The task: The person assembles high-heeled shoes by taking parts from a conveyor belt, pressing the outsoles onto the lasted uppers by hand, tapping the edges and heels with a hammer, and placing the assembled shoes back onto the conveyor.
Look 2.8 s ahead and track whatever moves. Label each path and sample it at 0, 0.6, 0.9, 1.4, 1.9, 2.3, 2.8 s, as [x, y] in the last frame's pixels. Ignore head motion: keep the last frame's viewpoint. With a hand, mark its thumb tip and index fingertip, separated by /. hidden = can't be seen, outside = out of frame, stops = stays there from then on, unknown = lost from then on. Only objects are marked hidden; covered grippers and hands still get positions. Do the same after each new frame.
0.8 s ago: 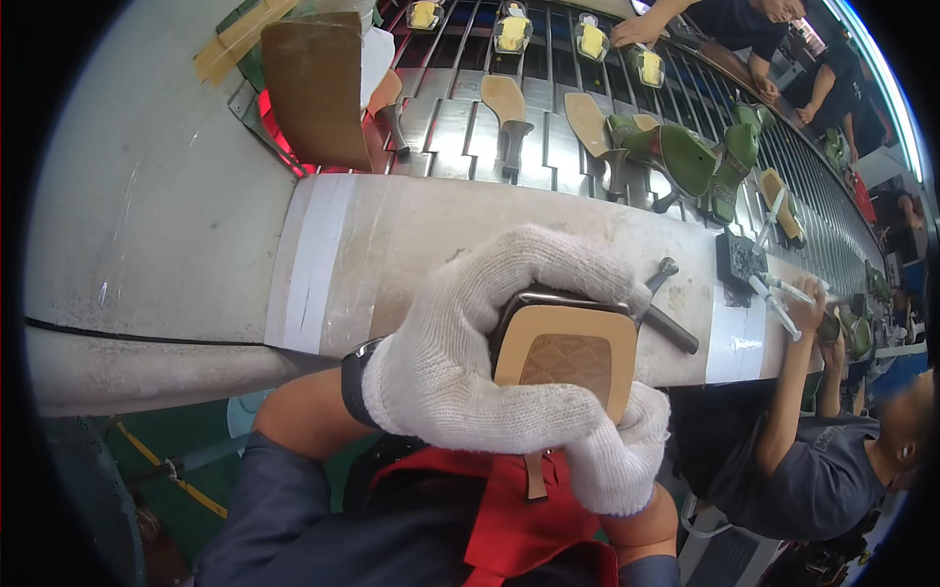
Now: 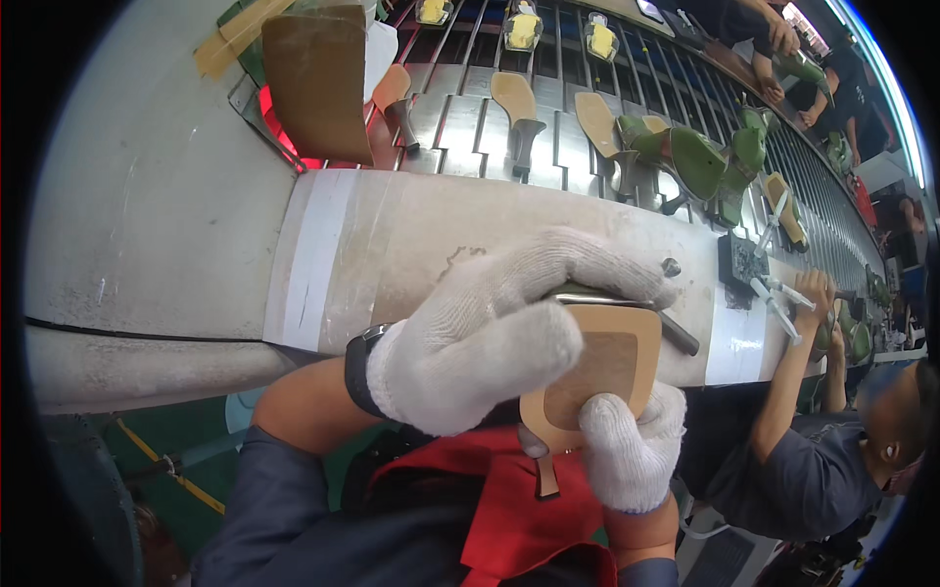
high-heeled shoe with tan outsole on a green last: [585, 379] [630, 319] [615, 344] [522, 396] [463, 352] [471, 356] [594, 295]
left hand: [593, 335]/[643, 285] [637, 186]/[670, 191] [602, 296]/[644, 237] [518, 368]/[529, 321] [448, 296]/[429, 265] [451, 300]/[439, 243] [468, 207]/[495, 195]
right hand: [585, 396]/[544, 384] [660, 303]/[619, 282] [640, 352]/[588, 349] [509, 435]/[515, 437] [468, 413]/[473, 402] [475, 411]/[500, 407] [709, 324]/[708, 276]

